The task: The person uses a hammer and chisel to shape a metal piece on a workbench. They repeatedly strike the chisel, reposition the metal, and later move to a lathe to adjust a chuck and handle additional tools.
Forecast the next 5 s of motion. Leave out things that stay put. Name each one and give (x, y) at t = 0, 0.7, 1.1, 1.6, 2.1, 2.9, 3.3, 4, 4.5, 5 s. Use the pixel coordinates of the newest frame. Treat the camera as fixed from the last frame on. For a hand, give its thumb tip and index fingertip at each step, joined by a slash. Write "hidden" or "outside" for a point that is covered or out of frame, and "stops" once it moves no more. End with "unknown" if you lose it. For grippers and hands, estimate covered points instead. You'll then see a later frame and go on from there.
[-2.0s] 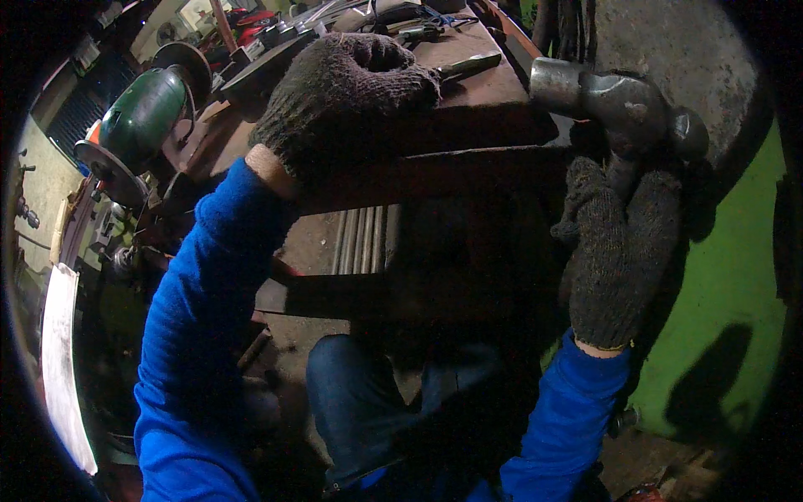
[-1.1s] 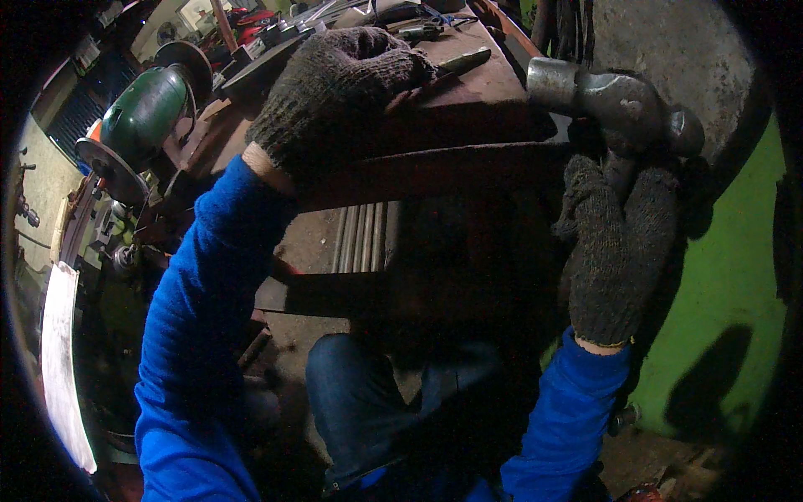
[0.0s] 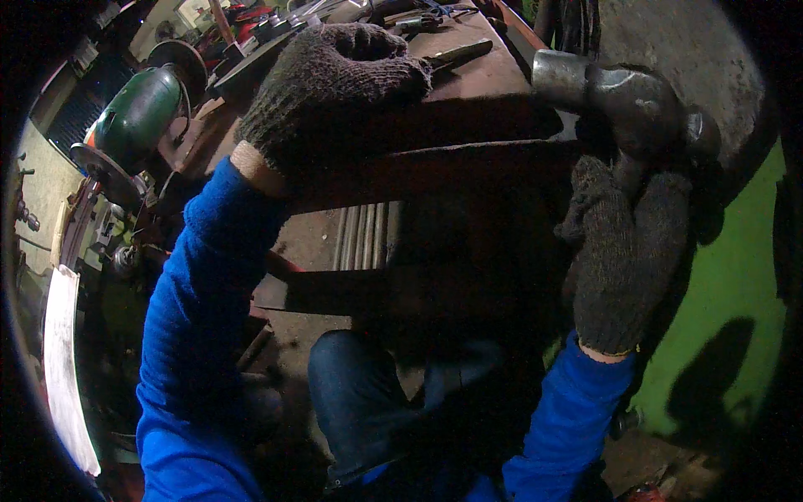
steel ball-peen hammer: (636, 115) (636, 114) (638, 114) (638, 123) (644, 111) (625, 124) outside (477, 12) (468, 14) outside
short metal bit (chisel-like rod): (445, 59) (450, 59) (456, 60) (456, 61) (454, 59) (456, 63) (455, 65) hidden hidden (460, 67)
left hand: (415, 70)/(408, 77) (412, 70)/(409, 74) (418, 81)/(420, 82) (427, 76)/(411, 79) (410, 49)/(414, 49) (412, 63)/(409, 55) (446, 81)/(429, 52) (458, 77)/(463, 45) (457, 81)/(452, 80) (443, 89)/(438, 78)
right hand: (591, 177)/(641, 145) (591, 181)/(638, 151) (591, 176)/(641, 140) (602, 176)/(632, 155) (609, 164)/(638, 136) (594, 162)/(626, 153) (546, 8)/outside (501, 21)/(520, 20) (499, 27)/(515, 20) outside

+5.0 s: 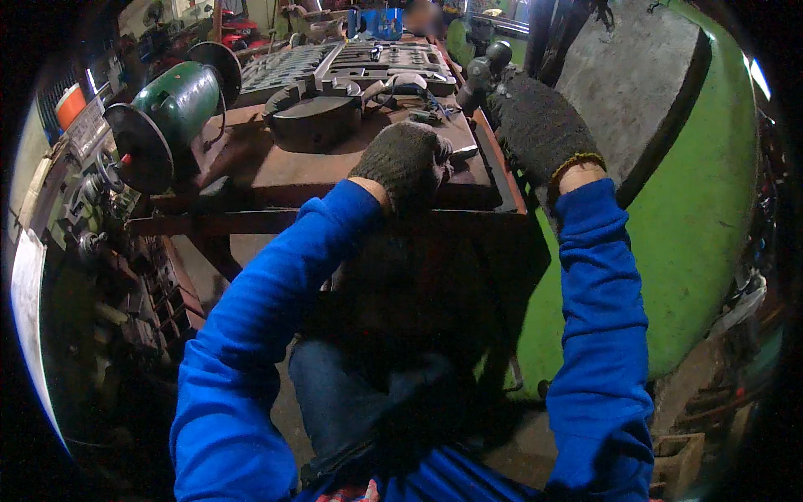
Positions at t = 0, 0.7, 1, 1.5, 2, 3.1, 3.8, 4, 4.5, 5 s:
steel ball-peen hammer: (484, 78) (480, 123) (490, 123) (480, 122) (471, 120) (542, 195) (554, 194) stops
left hand: (442, 169)/(438, 159) (452, 171)/(445, 164) (459, 166)/(451, 160) (458, 167)/(449, 162) (458, 170)/(452, 163) (442, 158)/(432, 147) (416, 138)/(415, 117) (426, 146)/(419, 133) (440, 160)/(445, 155) (438, 155)/(427, 155)
right hand: (501, 113)/(500, 102) (492, 135)/(503, 122) (499, 135)/(509, 121) (493, 132)/(495, 123) (497, 132)/(505, 122) (518, 215)/(532, 212) (530, 222)/(543, 212) (533, 226)/(539, 217) (532, 228)/(551, 216) (524, 236)/(550, 218)

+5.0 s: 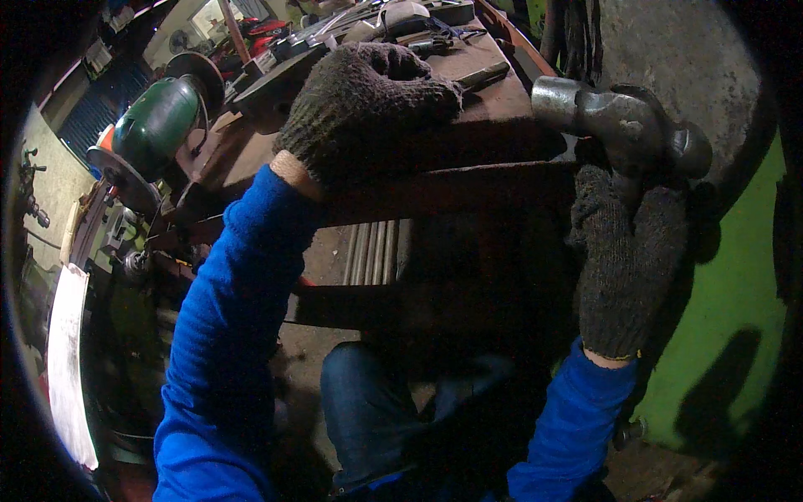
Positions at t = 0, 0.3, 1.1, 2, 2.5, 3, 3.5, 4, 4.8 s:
steel ball-peen hammer: (630, 133) (633, 132) (637, 139) (633, 125) (638, 152) (623, 158) (623, 154) (623, 154) (613, 151)
left hand: (436, 93)/(425, 98) (421, 90)/(431, 69) (439, 94)/(424, 86) (413, 81)/(414, 55) (419, 83)/(415, 80) (416, 76)/(413, 78) (426, 74)/(423, 71) (434, 70)/(426, 61) (436, 91)/(418, 101)
right hand: (596, 200)/(632, 167) (599, 190)/(626, 162) (588, 187)/(618, 156) (606, 187)/(628, 171) (609, 161)/(631, 148) (587, 182)/(615, 158) (582, 183)/(613, 156) (593, 174)/(614, 163) (581, 186)/(605, 179)

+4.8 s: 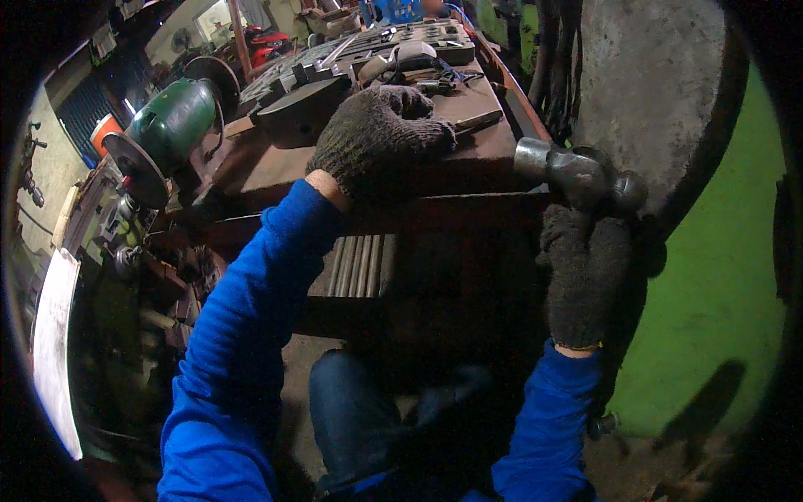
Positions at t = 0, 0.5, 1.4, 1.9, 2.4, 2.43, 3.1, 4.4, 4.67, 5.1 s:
steel ball-peen hammer: (582, 183) (586, 186) (586, 159) (481, 70) (478, 80) (478, 78) (485, 80) (472, 14) (473, 80) (467, 67)
left hand: (440, 128)/(423, 134) (443, 131)/(416, 128) (449, 132)/(436, 108) (457, 146)/(458, 131) (454, 140)/(468, 110) (457, 141)/(463, 121) (460, 140)/(472, 123) (466, 133)/(453, 129) (461, 136)/(454, 124) (461, 134)/(455, 122)
right hand: (554, 211)/(575, 206) (559, 211)/(585, 202) (569, 191)/(591, 181) (498, 91)/(509, 81) (488, 89)/(503, 83) (489, 86)/(502, 80) (499, 89)/(507, 88) (503, 55)/(508, 43) (494, 89)/(502, 78) (495, 76)/(504, 66)

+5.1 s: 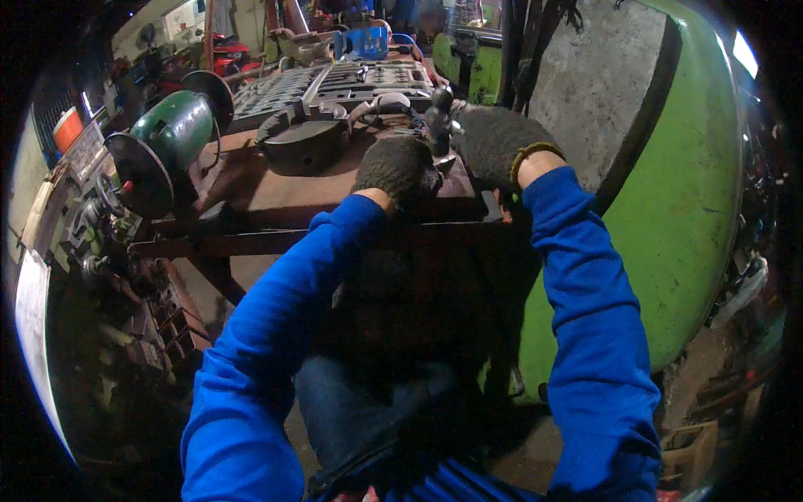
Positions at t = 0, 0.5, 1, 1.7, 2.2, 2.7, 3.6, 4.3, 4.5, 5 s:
steel ball-peen hammer: (440, 123) (457, 131) (509, 187) (523, 190) (522, 193) (522, 194) (520, 197) (449, 130) (452, 133) hidden
left hand: (427, 173)/(422, 162) (433, 175)/(420, 170) (394, 163)/(389, 161) (407, 171)/(403, 164) (411, 162)/(400, 165) (419, 170)/(405, 170) (395, 169)/(402, 156) (429, 177)/(417, 164) (428, 183)/(420, 172) (416, 175)/(413, 165)
right hand: (462, 134)/(468, 123) (472, 143)/(478, 139) (497, 216)/(515, 199) (503, 224)/(521, 199) (498, 230)/(528, 206) (495, 230)/(525, 205) (501, 223)/(516, 218) (463, 145)/(468, 138) (463, 150)/(467, 143) unknown

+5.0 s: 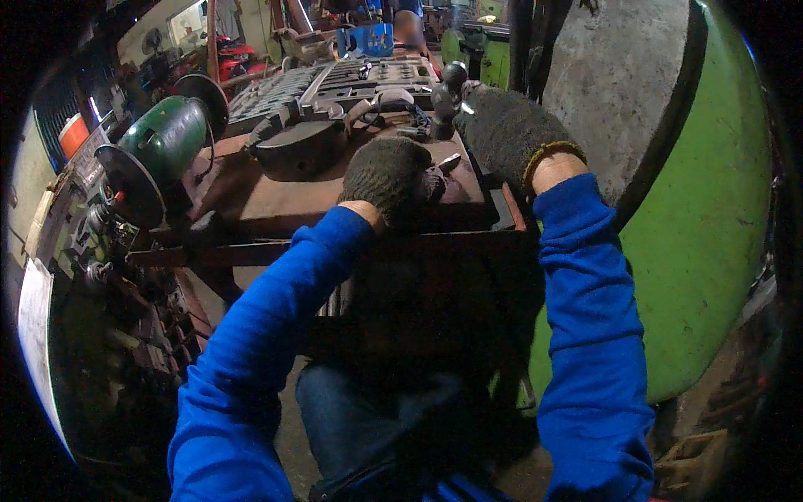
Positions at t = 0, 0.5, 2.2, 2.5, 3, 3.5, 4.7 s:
steel ball-peen hammer: hidden hidden (532, 189) (536, 190) (536, 191) (537, 199) (567, 162)
left hand: (421, 178)/(418, 167) (429, 183)/(424, 170) (423, 175)/(409, 172) (429, 160)/(410, 157) (407, 171)/(406, 152) (423, 175)/(407, 173) (417, 156)/(414, 142)

